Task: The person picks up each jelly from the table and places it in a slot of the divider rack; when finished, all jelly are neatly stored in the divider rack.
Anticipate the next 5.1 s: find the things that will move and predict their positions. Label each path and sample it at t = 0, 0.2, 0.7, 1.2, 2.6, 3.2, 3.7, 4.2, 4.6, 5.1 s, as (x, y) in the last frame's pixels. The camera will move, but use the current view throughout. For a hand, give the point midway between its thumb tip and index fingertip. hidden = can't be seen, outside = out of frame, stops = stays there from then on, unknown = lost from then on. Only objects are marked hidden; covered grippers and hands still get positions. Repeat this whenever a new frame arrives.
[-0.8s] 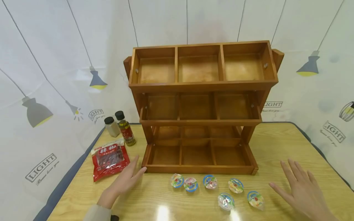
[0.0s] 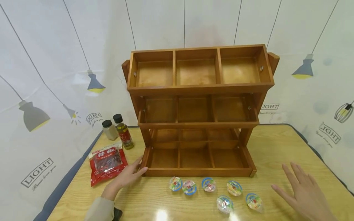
yellow jelly cup: (254, 202) (254, 202) (254, 202) (254, 202) (253, 200) (256, 192) (238, 160) (200, 151) (174, 149) (165, 151)
right hand: (273, 171) (274, 170) (265, 175) (252, 193) (249, 195) (251, 187) (234, 158) (198, 149) (174, 148) (165, 149)

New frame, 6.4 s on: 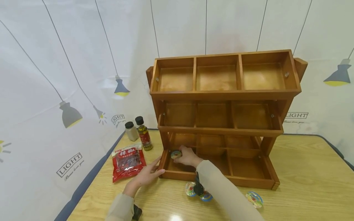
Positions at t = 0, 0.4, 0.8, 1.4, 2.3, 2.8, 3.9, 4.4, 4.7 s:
yellow jelly cup: (254, 199) (254, 199) (254, 199) (254, 199) (254, 198) (257, 193) (188, 157) (183, 162) (181, 164)
right hand: (176, 153) (183, 150) (215, 170) (257, 186) (251, 195) (253, 190) (188, 156) (183, 162) (182, 163)

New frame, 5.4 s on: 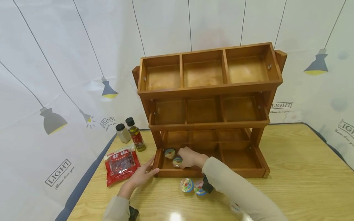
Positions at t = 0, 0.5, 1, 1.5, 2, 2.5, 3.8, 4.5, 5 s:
whitish jelly cup: (237, 205) (237, 205) (237, 205) (237, 205) (237, 205) (237, 205) (236, 203) (219, 151) (200, 151)
right hand: (180, 160) (183, 152) (202, 156) (233, 165) (237, 194) (235, 200) (233, 197) (217, 149) (198, 150)

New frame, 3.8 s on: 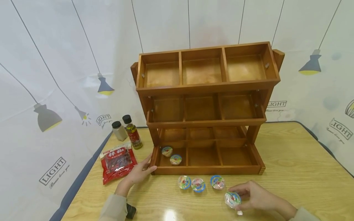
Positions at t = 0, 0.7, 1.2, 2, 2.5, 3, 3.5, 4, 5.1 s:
whitish jelly cup: (233, 200) (216, 148) (197, 148) stops
pink jelly cup: (217, 182) (217, 182) (217, 182) (217, 182) (217, 182) (217, 182) (217, 182) (215, 179) (216, 164)
right hand: (230, 194) (214, 147) (196, 148) (194, 147) (197, 147) (206, 154) (219, 178) (212, 176) (212, 162)

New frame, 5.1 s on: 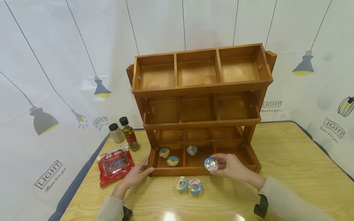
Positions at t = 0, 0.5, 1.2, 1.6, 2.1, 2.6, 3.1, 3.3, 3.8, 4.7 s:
pink jelly cup: (211, 164) (206, 155) (203, 160) stops
pink jelly cup: (195, 186) (195, 186) (195, 186) (195, 186) (195, 186) (195, 186) (195, 185) (195, 185) (195, 186) (210, 164)
right hand: (209, 163) (204, 153) (202, 156) (203, 156) (203, 153) (203, 178) (195, 182) (194, 183) (194, 183) (208, 164)

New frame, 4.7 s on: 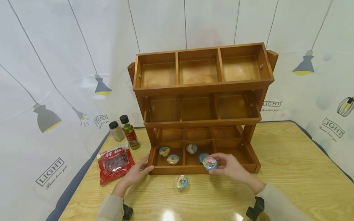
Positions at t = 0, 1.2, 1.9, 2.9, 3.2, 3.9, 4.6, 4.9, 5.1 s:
pink jelly cup: (210, 163) (222, 147) stops
multicolored jelly cup: (181, 181) (181, 181) (181, 181) (181, 181) (182, 181) (190, 181) (221, 148) (229, 151) (230, 154)
right hand: (208, 162) (219, 146) (219, 147) (190, 172) (182, 178) (188, 178) (218, 147) (224, 148) (225, 152)

